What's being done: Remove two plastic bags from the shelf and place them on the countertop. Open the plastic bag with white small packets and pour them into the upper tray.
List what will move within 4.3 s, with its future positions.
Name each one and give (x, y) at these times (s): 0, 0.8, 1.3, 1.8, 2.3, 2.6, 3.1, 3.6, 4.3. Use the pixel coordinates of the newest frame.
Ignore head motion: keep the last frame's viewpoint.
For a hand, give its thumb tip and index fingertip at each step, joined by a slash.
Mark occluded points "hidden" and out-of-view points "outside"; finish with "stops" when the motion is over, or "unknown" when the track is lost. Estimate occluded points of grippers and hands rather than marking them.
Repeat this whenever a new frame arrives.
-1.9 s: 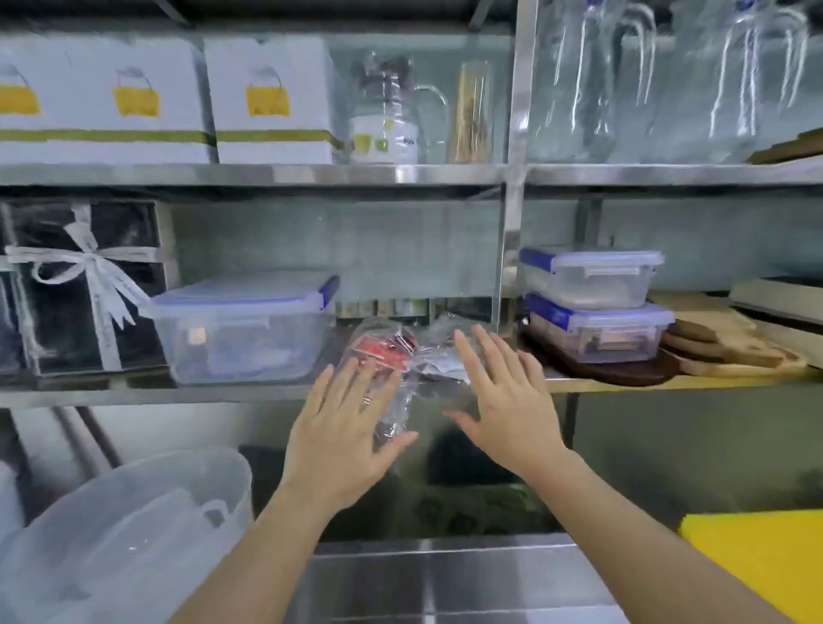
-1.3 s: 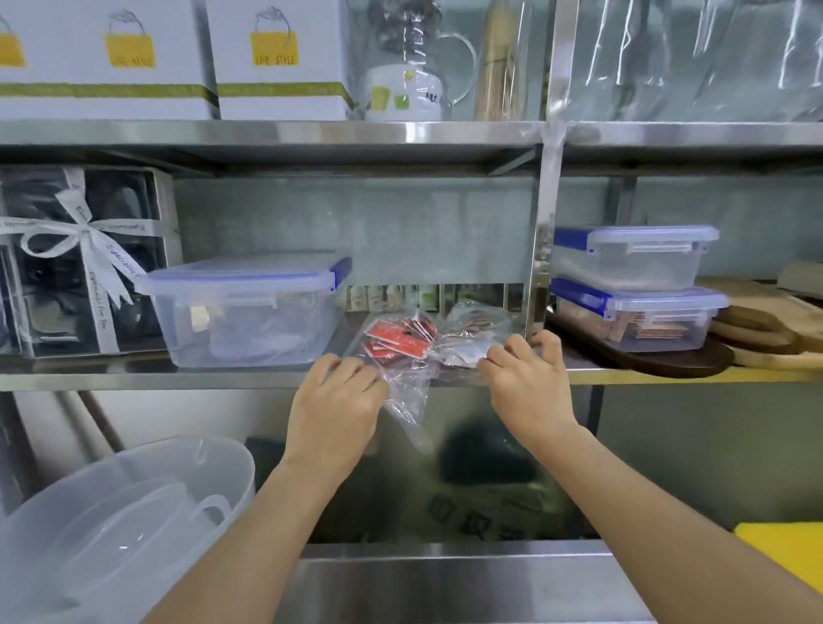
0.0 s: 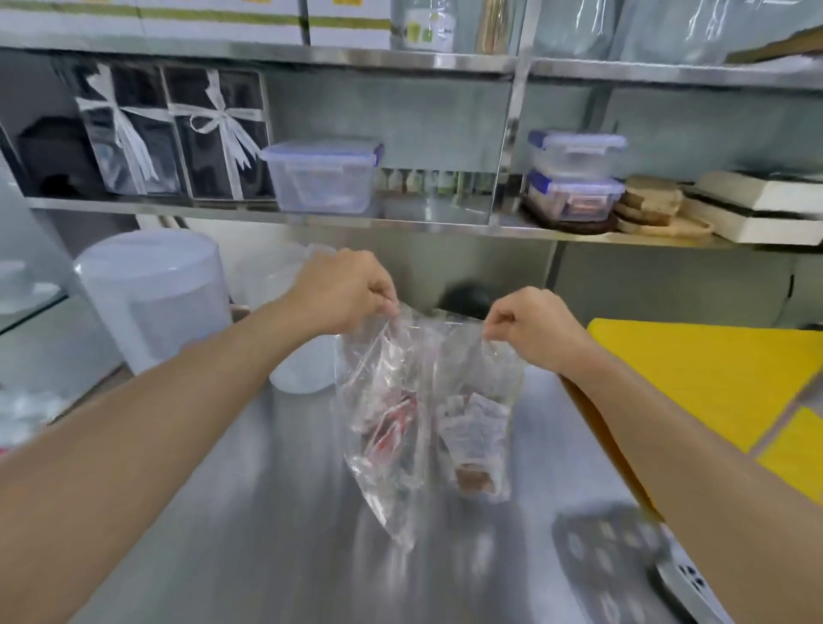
clear plastic bag for red packets: (383, 418) (360, 530) (375, 496) stops
clear plastic bag for white packets: (476, 405) (481, 496) (477, 495) (484, 499) (487, 500) (504, 486) (503, 490) (521, 484) (522, 441)
bunch of white and brown packets: (473, 440) (479, 546) (479, 533) (485, 548) (486, 550) (471, 495) (476, 507) (473, 542) (461, 499)
bunch of red packets: (390, 431) (372, 572) (384, 551) stops
left hand: (397, 305)/(396, 310) (388, 403)/(384, 409) (378, 373)/(377, 377) (501, 426)/(465, 405) (504, 441)/(537, 458) (536, 524)/(529, 497) (507, 547)/(470, 492) (460, 547)/(451, 527) (583, 543)/(483, 443)
right hand: (491, 326)/(483, 338) (489, 398)/(490, 401) (484, 382)/(479, 387) (465, 428)/(475, 407) (498, 471)/(504, 458) (572, 519)/(561, 509) (550, 512)/(547, 513) (548, 482)/(581, 497) (547, 446)/(557, 451)

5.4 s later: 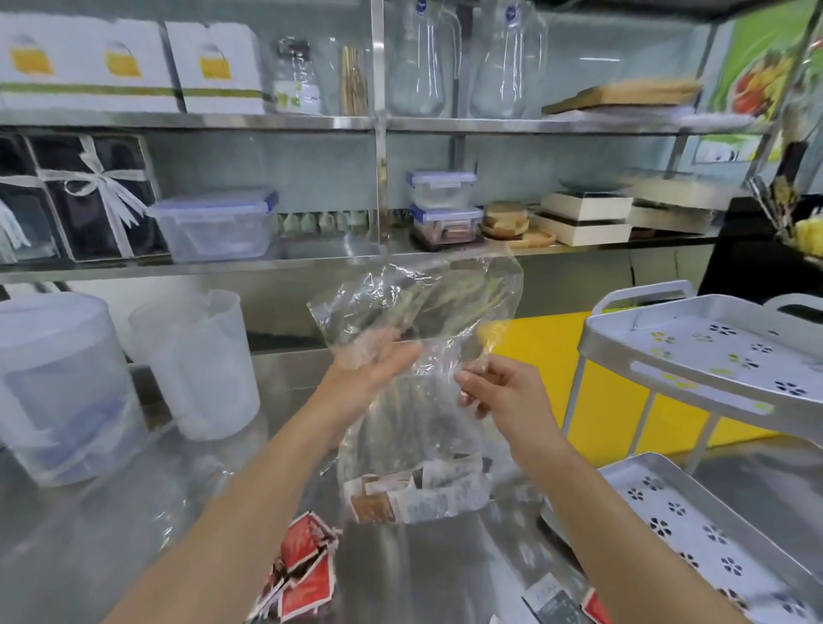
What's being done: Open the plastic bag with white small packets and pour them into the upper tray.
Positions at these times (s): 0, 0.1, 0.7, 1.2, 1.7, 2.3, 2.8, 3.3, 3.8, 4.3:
clear plastic bag for white packets: (418, 380) (432, 392) (451, 381) (462, 251) (596, 128) (774, 188) (773, 188) (795, 274) (804, 290) outside
bunch of white and brown packets: (418, 491) (438, 496) (450, 487) (467, 382) (625, 286) outside outside outside outside outside
left hand: (425, 347)/(420, 331) (455, 388)/(444, 350) (466, 375)/(457, 354) (490, 242)/(471, 228) (645, 66)/(576, 81) (749, 151)/(714, 182) (611, 220)/(544, 220) (708, 357)/(664, 378) outside/(821, 152) outside
right hand: (453, 372)/(461, 384) (442, 373)/(454, 391) (476, 366)/(481, 357) (573, 312)/(610, 278) (736, 235)/(706, 232) outside outside outside outside outside

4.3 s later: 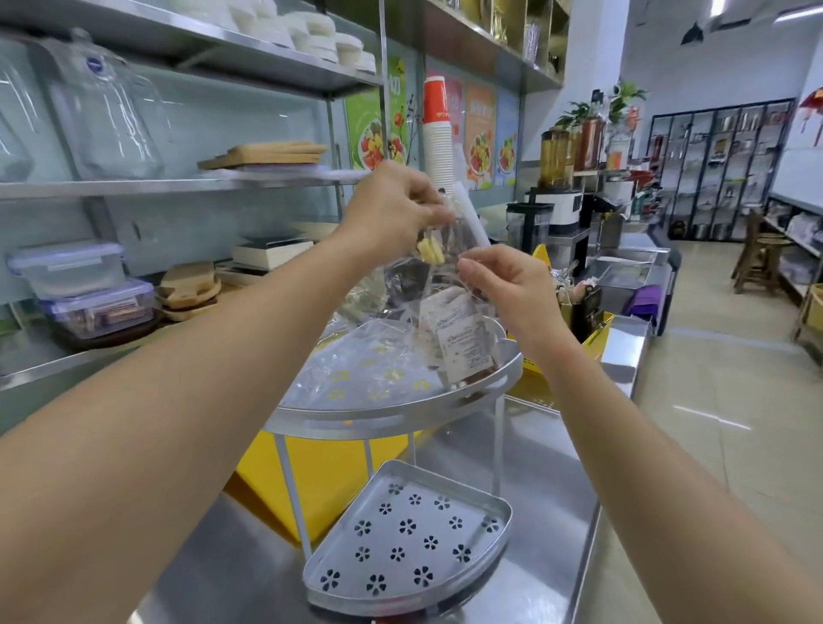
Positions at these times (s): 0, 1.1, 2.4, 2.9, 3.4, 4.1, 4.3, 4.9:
clear plastic bag for white packets: (405, 322) (415, 275) (422, 282) (400, 231) (408, 232) (316, 138) (211, 119) outside
bunch of white and brown packets: (458, 337) (464, 263) (476, 346) (446, 293) (437, 346) (408, 369) stops
left hand: (457, 212)/(448, 218) (377, 153)/(373, 157) (394, 321)/(384, 334) (376, 173)/(380, 185) (348, 157)/(352, 165) outside/(206, 20) outside outside
right hand: (459, 262)/(457, 263) (501, 190)/(485, 193) (458, 192)/(450, 195) (458, 128)/(448, 135) (472, 92)/(460, 99) outside outside (90, 211)/(98, 228)

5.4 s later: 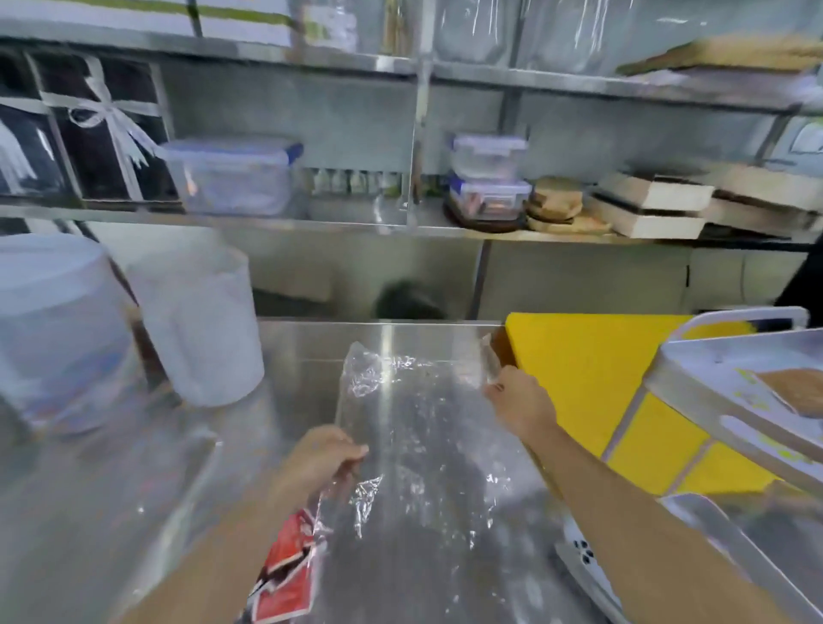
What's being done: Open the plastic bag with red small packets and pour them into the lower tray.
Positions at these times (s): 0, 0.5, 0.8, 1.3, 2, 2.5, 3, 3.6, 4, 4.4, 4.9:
clear plastic bag for red packets: (225, 502) (225, 502) (225, 502) (225, 502) (219, 520) (236, 427) (238, 296) (344, 397) (417, 362) (506, 437) (684, 535)
clear plastic bag for white packets: (431, 476) (408, 539) (471, 515) stops
bunch of red packets: (285, 569) (285, 569) (285, 569) (285, 569) (226, 577) (163, 540) (130, 474) (282, 538) (436, 493) (574, 582) outside
left hand: (361, 455)/(352, 463) (331, 474)/(328, 477) (206, 517)/(176, 501) (144, 593)/(111, 591) (132, 575)/(149, 561) (166, 398)/(182, 405) (118, 236)/(126, 245) (339, 429)/(301, 307) (430, 400)/(413, 396) (538, 475)/(488, 420) (740, 576)/(699, 538)
right hand: (488, 383)/(497, 398) (484, 449)/(499, 424) (364, 485)/(358, 470) (331, 535)/(341, 542) (300, 536)/(322, 540) (305, 535)/(301, 536) (289, 420)/(301, 410) (342, 410)/(348, 426) (518, 459)/(537, 423) (610, 588)/(611, 589) outside

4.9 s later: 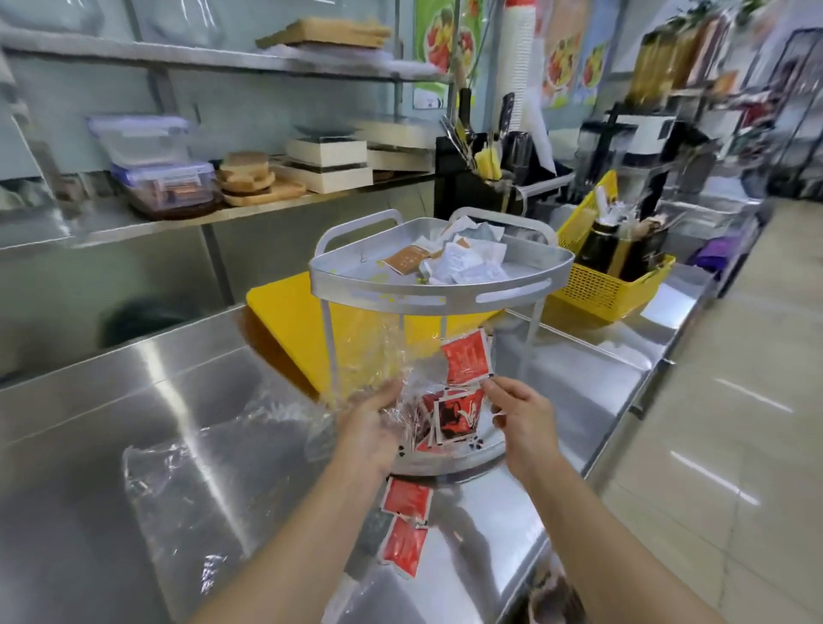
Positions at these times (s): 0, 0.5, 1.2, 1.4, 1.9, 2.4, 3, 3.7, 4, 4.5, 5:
clear plastic bag for red packets: (399, 386) (425, 389) (441, 388) (444, 391) (446, 390) (440, 398) (433, 400) (448, 385) (449, 387) (456, 359) (448, 363)
bunch of red packets: (453, 396) (462, 391) (458, 393) (458, 397) (462, 412) (450, 417) (460, 409) (449, 410) (444, 407) (463, 370) (453, 385)
left hand: (409, 386)/(395, 380) (428, 409)/(419, 428) (438, 346)/(438, 353) (440, 348)/(439, 353) (447, 332)/(452, 326) (433, 324)/(447, 331) (451, 329)/(451, 323) (470, 378)/(451, 349) (445, 354)/(443, 361) (443, 321)/(435, 303) (400, 310)/(410, 306)
right hand: (481, 383)/(477, 380) (474, 356)/(472, 354) (472, 370)/(471, 369) (478, 367)/(473, 368) (479, 376)/(481, 372) (496, 398)/(492, 398) (487, 386)/(481, 384) (464, 356)/(456, 360) (470, 381)/(471, 374) (493, 321)/(495, 315) (503, 301)/(499, 288)

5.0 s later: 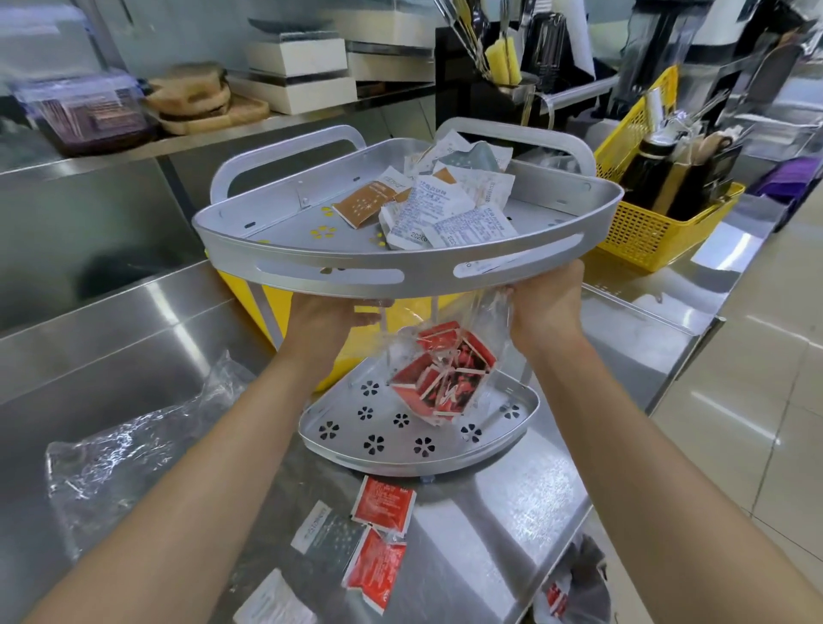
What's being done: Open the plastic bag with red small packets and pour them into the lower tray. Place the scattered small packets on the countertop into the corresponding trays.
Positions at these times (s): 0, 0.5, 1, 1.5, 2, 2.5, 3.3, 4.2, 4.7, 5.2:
clear plastic bag for red packets: (431, 347) (415, 359) (409, 354) (406, 367) (381, 410) outside (36, 620) (140, 553) outside outside
clear plastic bag for white packets: (141, 470) (141, 470) (141, 470) (141, 470) (141, 470) (141, 470) (141, 470) (141, 470) outside outside
bunch of red packets: (441, 371) (432, 385) (426, 388) (417, 407) stops
left hand: (365, 276)/(378, 269) (377, 341)/(355, 341) (348, 304)/(354, 310) (349, 322)/(346, 320) (311, 376)/(305, 386) (216, 573)/(208, 584) outside (100, 612)/(86, 611) outside outside
right hand: (511, 259)/(504, 243) (469, 332)/(471, 316) (486, 294)/(487, 292) (492, 300)/(495, 297) (479, 379)/(480, 379) (429, 613)/(435, 603) (253, 428)/(251, 430) (264, 456)/(283, 426) (197, 526)/(208, 512) (245, 522)/(258, 489)

